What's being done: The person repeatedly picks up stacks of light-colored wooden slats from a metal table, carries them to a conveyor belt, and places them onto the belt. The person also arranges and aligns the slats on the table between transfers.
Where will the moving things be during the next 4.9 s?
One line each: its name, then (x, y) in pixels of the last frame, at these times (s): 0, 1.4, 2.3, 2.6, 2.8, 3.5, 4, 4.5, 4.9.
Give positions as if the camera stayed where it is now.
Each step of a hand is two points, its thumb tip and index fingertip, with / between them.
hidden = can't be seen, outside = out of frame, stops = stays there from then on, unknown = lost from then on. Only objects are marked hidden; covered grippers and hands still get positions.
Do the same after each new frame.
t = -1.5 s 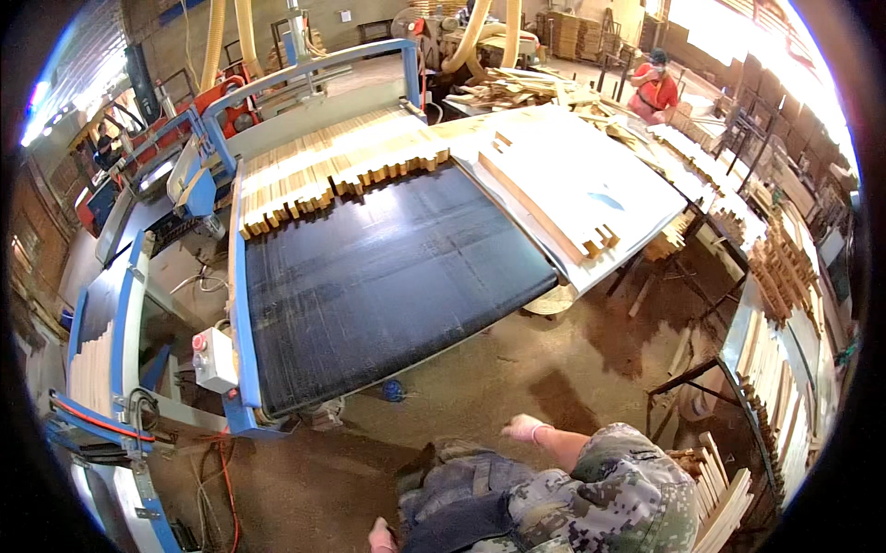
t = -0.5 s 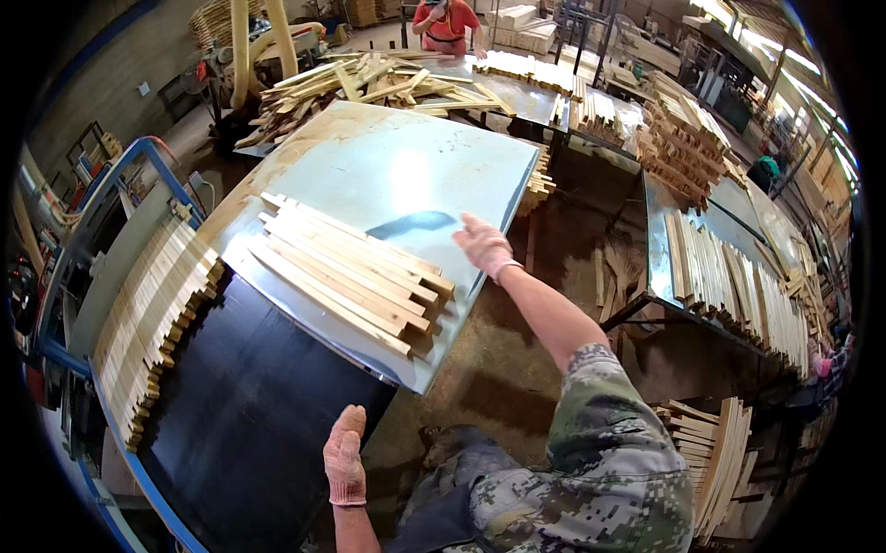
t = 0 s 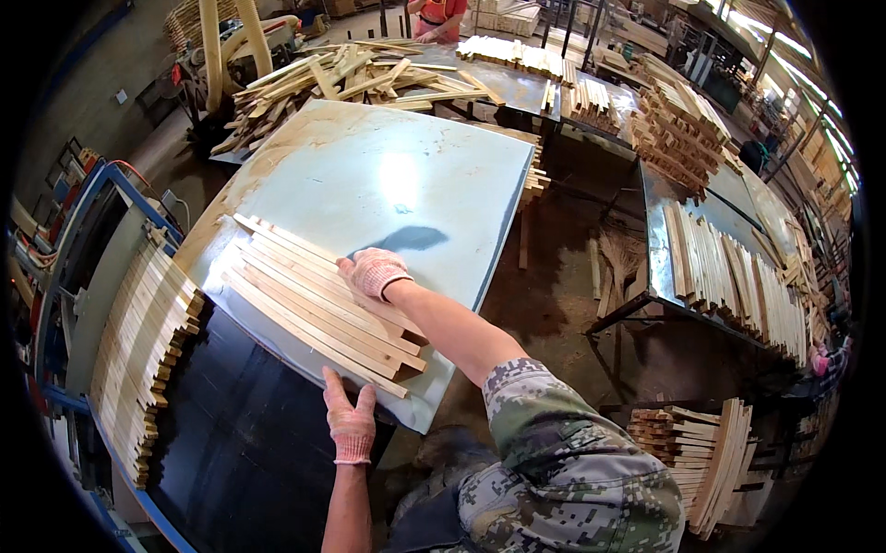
small batch of pale wooden slats: (321, 304) (294, 338) outside (186, 542) outside stops
left hand: (369, 389)/(325, 369) (366, 368)/(311, 363) (249, 549)/(230, 551) (248, 538)/(226, 536) (285, 505)/(278, 489) (532, 343)/(528, 337) (595, 269)/(590, 269) (639, 270)/(632, 271) (651, 268)/(646, 273)
right hand: (343, 261)/(363, 273) (337, 290)/(364, 284) (223, 541)/(228, 527) (283, 539)/(290, 536) (383, 492)/(387, 487) (562, 413)/(560, 418) (625, 353)/(626, 363) (700, 318)/(711, 327) (705, 321)/(712, 331)

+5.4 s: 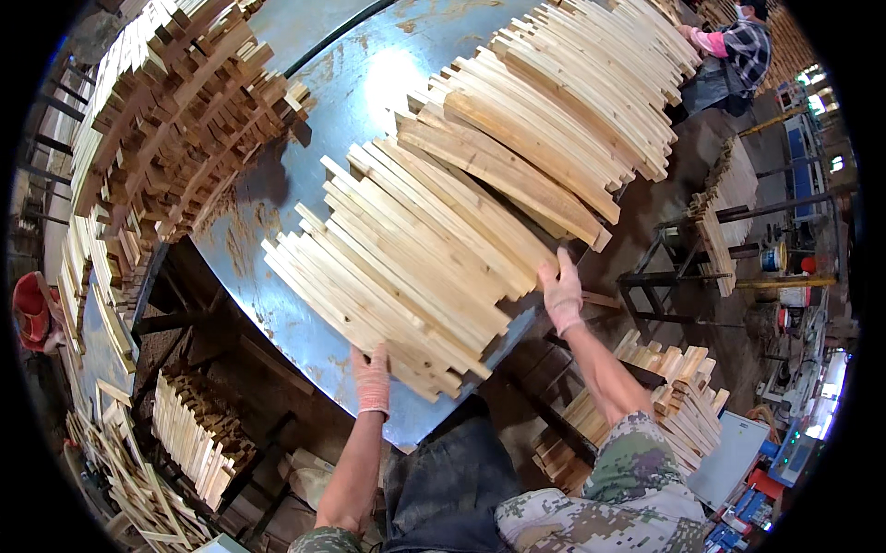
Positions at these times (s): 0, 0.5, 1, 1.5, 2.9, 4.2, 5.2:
wide batch of pale wooden slats: (404, 270) (369, 279) (364, 287) (350, 346) outside outside outside
left hand: (380, 347)/(362, 336) (314, 352)/(299, 346) (306, 342)/(273, 339) (337, 397)/(331, 380) outside outside outside
right hand: (542, 268)/(562, 250) (475, 277)/(483, 250) (466, 230)/(479, 199) (445, 298)/(451, 272) outside outside outside

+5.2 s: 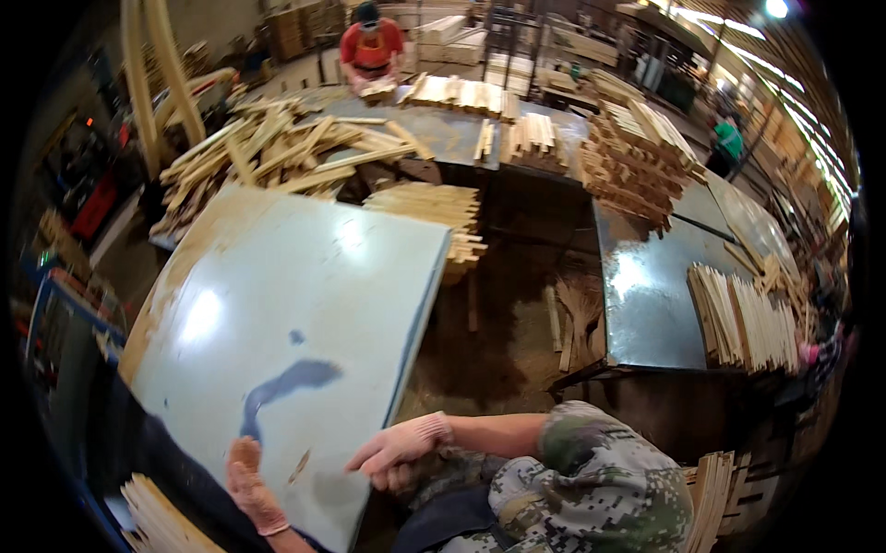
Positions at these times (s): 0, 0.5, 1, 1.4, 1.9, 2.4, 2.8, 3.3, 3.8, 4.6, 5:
long thin wooden slat: (489, 141) (489, 141) (489, 141) (489, 141) (483, 137) (498, 111) (543, 110) (595, 104) (633, 130) hidden hidden
pair of wooden slats: (480, 141) (480, 141) (480, 141) (480, 141) (476, 135) (504, 119) (551, 108) (610, 101) (659, 123) (506, 121) (443, 189)
left hand: (240, 471)/(239, 449) (519, 330)/(519, 329) (531, 247)/(523, 251) (508, 187)/(493, 187) (480, 159)/(459, 153) (504, 136)/(495, 137) (551, 127)/(538, 125) (599, 113)/(593, 105) (638, 130)/(627, 125) (532, 145)/(504, 140) (486, 216)/(466, 229)
right hand: (368, 471)/(353, 475) (557, 345)/(545, 353) (572, 290)/(567, 296) (562, 265)/(561, 270) (571, 245)/(572, 253) (531, 147)/(528, 152) (545, 120)/(552, 124) (606, 107)/(608, 107) (656, 126)/(657, 131) (516, 143)/(517, 142) (452, 201)/(459, 206)

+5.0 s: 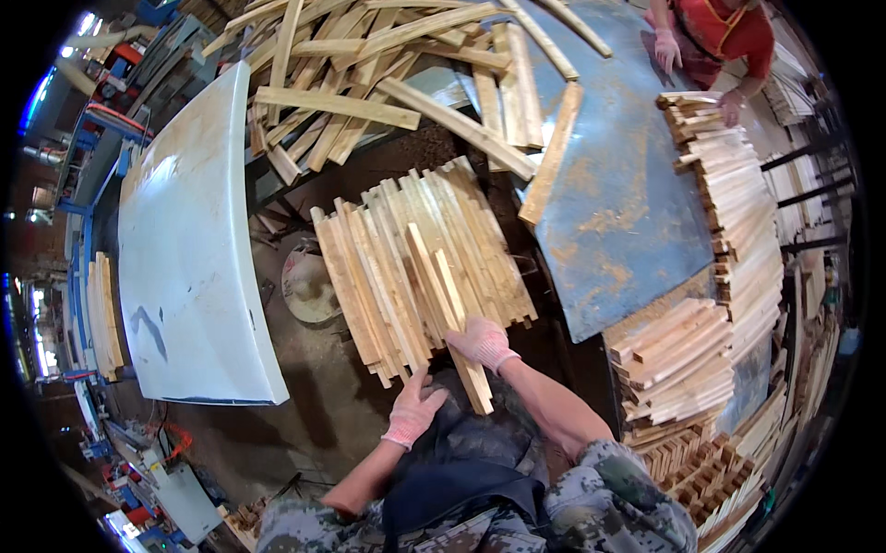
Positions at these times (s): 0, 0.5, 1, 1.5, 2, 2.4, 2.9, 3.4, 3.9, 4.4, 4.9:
pair of wooden slats: (450, 315) (403, 300) hidden hidden hidden hidden hidden hidden hidden hidden hidden
thick stack of pinkish wooden slats: (674, 362) (674, 362) (674, 362) (670, 370) (669, 376) (636, 388) (611, 386) (593, 400) (594, 402) (567, 368) (304, 374)
left hand: (444, 395)/(424, 367) (439, 409)/(428, 391) (521, 341)/(520, 329) (650, 304)/(645, 292) (664, 327)/(663, 304) (623, 340)/(619, 317) (583, 334)/(572, 331) (587, 347)/(572, 352) (572, 350)/(566, 354) (481, 370)/(485, 358) (232, 398)/(263, 383)
right hand: (447, 334)/(467, 335) (406, 337)/(416, 317) (538, 410)/(543, 399) (664, 421)/(657, 431) (658, 417)/(656, 426) (623, 429)/(624, 435) (618, 427)/(622, 432) (610, 437)/(604, 426) (624, 439)/(615, 425) (644, 374)/(627, 362) (407, 304)/(387, 299)

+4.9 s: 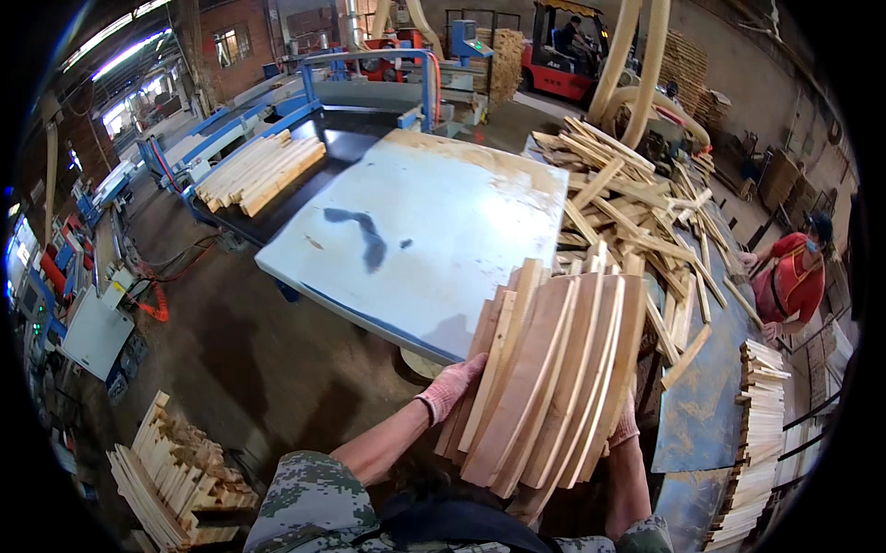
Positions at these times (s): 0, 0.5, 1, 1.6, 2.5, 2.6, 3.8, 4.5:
thick stack of pinkish wooden slats: (543, 380) (413, 295) (402, 228) (405, 220) (402, 206) stops
left hand: (486, 354)/(491, 366) (367, 278)/(370, 302) (358, 216)/(361, 222) (367, 198)/(370, 189) (384, 195)/(387, 188) (383, 195)/(387, 188) (307, 199)/(306, 184) (298, 198)/(300, 182)
right hand: (624, 377)/(604, 373) (473, 286)/(479, 286) (439, 210)/(456, 226) (442, 207)/(464, 198) (412, 177)/(420, 207) (413, 177)/(421, 208) (319, 183)/(330, 196) (313, 189)/(324, 200)

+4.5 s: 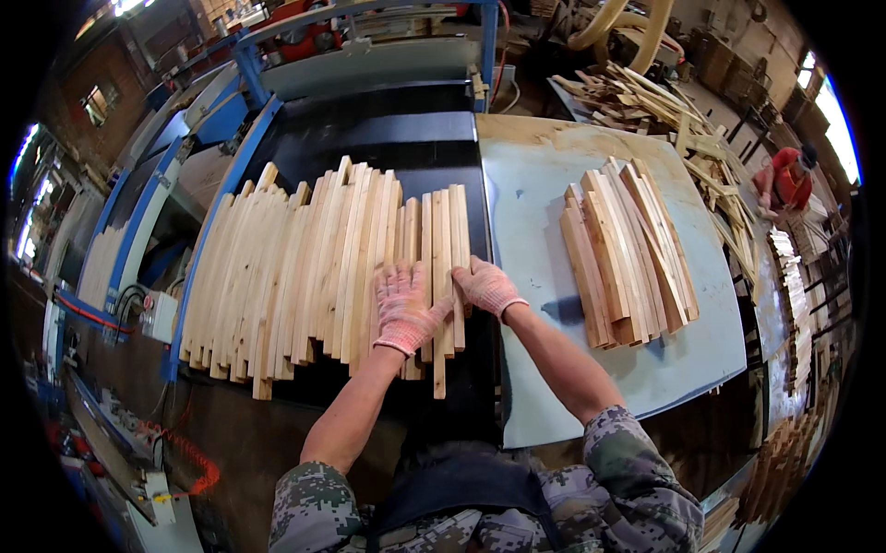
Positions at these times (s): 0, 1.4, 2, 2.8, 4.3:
left hand: (449, 298)/(414, 262) (435, 307)/(424, 274) (457, 302)/(445, 267) stops
right hand: (457, 268)/(469, 272) (463, 263)/(464, 259) (608, 278)/(646, 238) (606, 274)/(631, 242) (485, 273)/(517, 227)

